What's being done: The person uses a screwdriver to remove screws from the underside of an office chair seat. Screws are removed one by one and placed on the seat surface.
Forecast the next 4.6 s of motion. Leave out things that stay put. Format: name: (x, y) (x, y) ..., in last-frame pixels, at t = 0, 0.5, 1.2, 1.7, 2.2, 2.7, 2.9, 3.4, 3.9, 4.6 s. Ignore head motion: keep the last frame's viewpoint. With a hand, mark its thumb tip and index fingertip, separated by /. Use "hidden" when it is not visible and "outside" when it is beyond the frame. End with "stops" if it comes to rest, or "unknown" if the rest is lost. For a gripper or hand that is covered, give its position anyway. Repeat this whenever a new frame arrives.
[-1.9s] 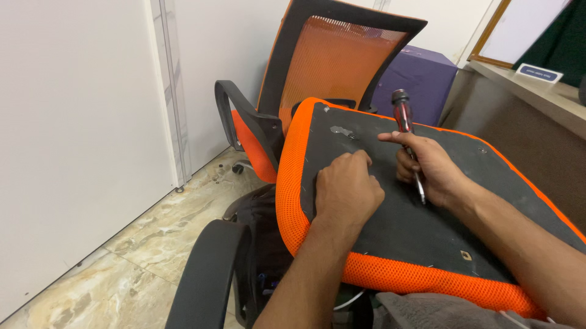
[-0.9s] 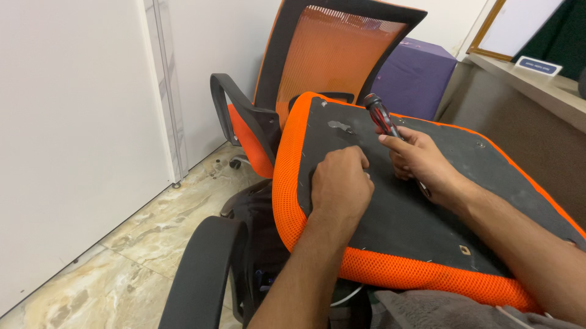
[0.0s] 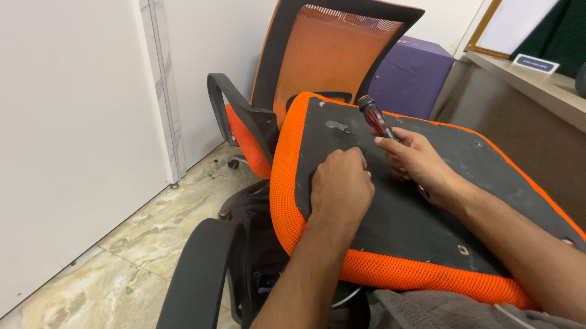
red and black screwdriver: (389, 137) (389, 137) (388, 138) (387, 137) (387, 135) (398, 128) (403, 122) (404, 114) stops
right hand: (380, 141)/(370, 136) (379, 139)/(373, 138) (380, 138)/(374, 137) (383, 133)/(374, 133) (383, 132)/(383, 136) (399, 117)/(399, 129) (406, 111)/(402, 121) (404, 116)/(400, 107) (400, 121)/(399, 119) (402, 122)/(401, 122)

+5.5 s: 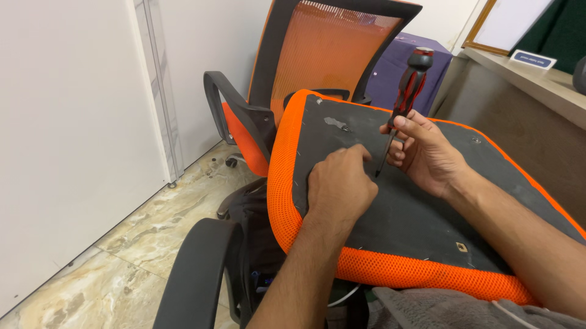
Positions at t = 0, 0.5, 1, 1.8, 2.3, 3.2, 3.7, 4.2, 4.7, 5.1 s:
right hand: (399, 119)/(397, 124) (400, 119)/(400, 121) (400, 119)/(401, 120) (399, 121)/(393, 121) (404, 115)/(397, 117) (407, 111)/(401, 112) (406, 115)/(395, 109) (406, 118)/(396, 111) (408, 116)/(402, 114) (412, 111)/(394, 111)

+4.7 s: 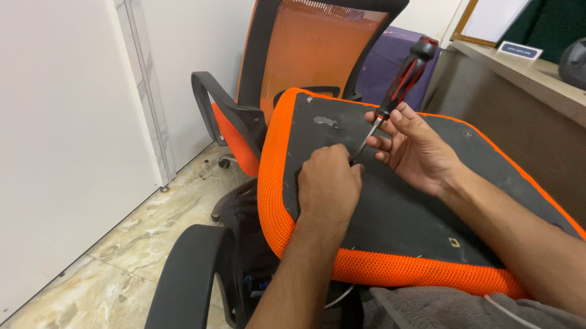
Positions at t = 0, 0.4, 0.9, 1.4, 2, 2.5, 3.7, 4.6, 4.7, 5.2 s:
red and black screwdriver: (388, 103) (388, 102) (388, 104) (391, 103) (390, 105) (395, 104) (389, 103) (399, 105) (403, 104) (395, 108)
left hand: (358, 171)/(346, 166) (354, 167)/(348, 165) (358, 169)/(346, 167) (355, 168)/(351, 159) (354, 169)/(353, 159) (352, 172)/(354, 155) (356, 168)/(351, 156) (351, 180)/(352, 161) (351, 176)/(352, 160) (360, 173)/(345, 165)
right hand: (397, 113)/(391, 111) (401, 107)/(383, 108) (398, 110)/(389, 110) (398, 109)/(386, 105) (402, 107)/(384, 107) (400, 109)/(386, 110) (405, 106)/(385, 111) (408, 103)/(398, 102) (411, 101)/(401, 100) (399, 106)/(399, 114)

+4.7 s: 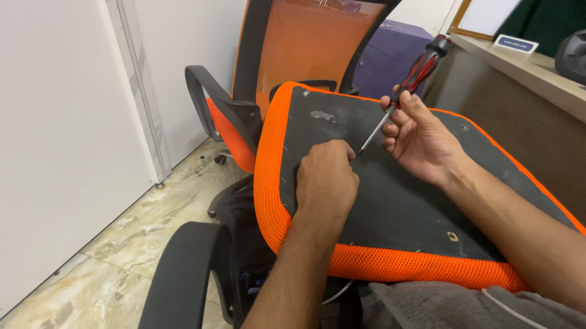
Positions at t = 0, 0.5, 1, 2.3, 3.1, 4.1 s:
left hand: (347, 171)/(348, 155) (356, 167)/(341, 160) (349, 168)/(348, 156) (347, 166)/(347, 157) (346, 168)/(339, 163) (347, 171)/(340, 166)
right hand: (407, 93)/(398, 93) (395, 99)/(396, 107) (394, 99)/(395, 108) (394, 100)/(394, 108) (400, 97)/(395, 106) (402, 96)/(390, 98)

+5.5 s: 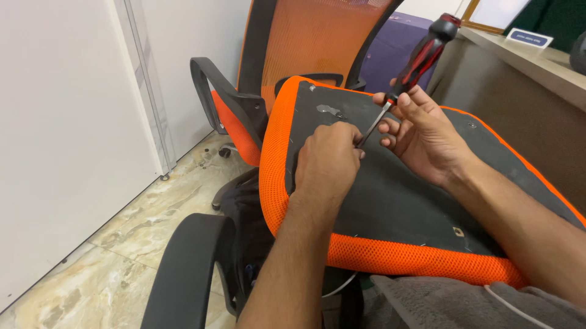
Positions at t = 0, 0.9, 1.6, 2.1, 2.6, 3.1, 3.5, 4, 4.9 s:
red and black screwdriver: (399, 90) (399, 87) (395, 88) (401, 88) (409, 91) (409, 92) (413, 122) (397, 156) (396, 147)
small black screw: (357, 146) (356, 147) (356, 146) hidden hidden hidden hidden (373, 114) (432, 130)
left hand: (361, 153)/(359, 145) (364, 155)/(356, 148) (361, 155)/(357, 146) (359, 156)/(361, 145) (360, 151)/(358, 145) (360, 162)/(354, 150) (356, 154)/(349, 156) (391, 119)/(381, 113) (432, 129)/(421, 127)
right hand: (403, 95)/(394, 91) (408, 92)/(392, 90) (407, 90)/(397, 92) (408, 94)/(398, 84) (411, 94)/(408, 99) (411, 91)/(396, 85) (401, 109)/(404, 116) (381, 147)/(385, 127) (430, 136)/(430, 128)

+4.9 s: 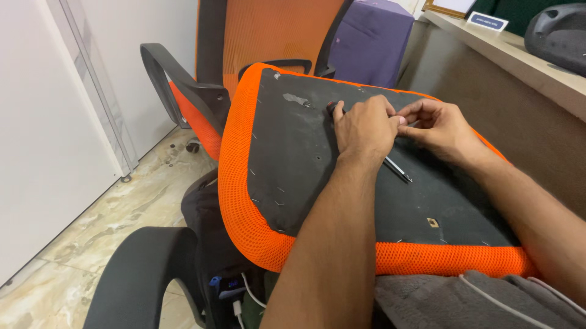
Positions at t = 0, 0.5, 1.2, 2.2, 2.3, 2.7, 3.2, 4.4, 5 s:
red and black screwdriver: (366, 141) (366, 141) (366, 141) (357, 140) (352, 142) (348, 140) (370, 133) (374, 124) (370, 124)
small black screw: (400, 122) (391, 132) (385, 129) (382, 128) (380, 129) (381, 131) (391, 124) (407, 106) (390, 72)
left hand: (400, 121)/(389, 119) (387, 135)/(380, 134) (377, 134)/(364, 124) (385, 135)/(364, 114) (377, 134)/(348, 103) (358, 132)/(329, 100) (376, 112)/(360, 80) (409, 114)/(403, 109) (390, 75)/(388, 75)
right hand: (399, 128)/(399, 119) (394, 138)/(392, 134) (391, 136)/(390, 131) (387, 136)/(384, 128) (385, 136)/(382, 128) (388, 136)/(383, 129) (393, 133)/(393, 121) (416, 98)/(413, 102) (408, 107)/(388, 98)

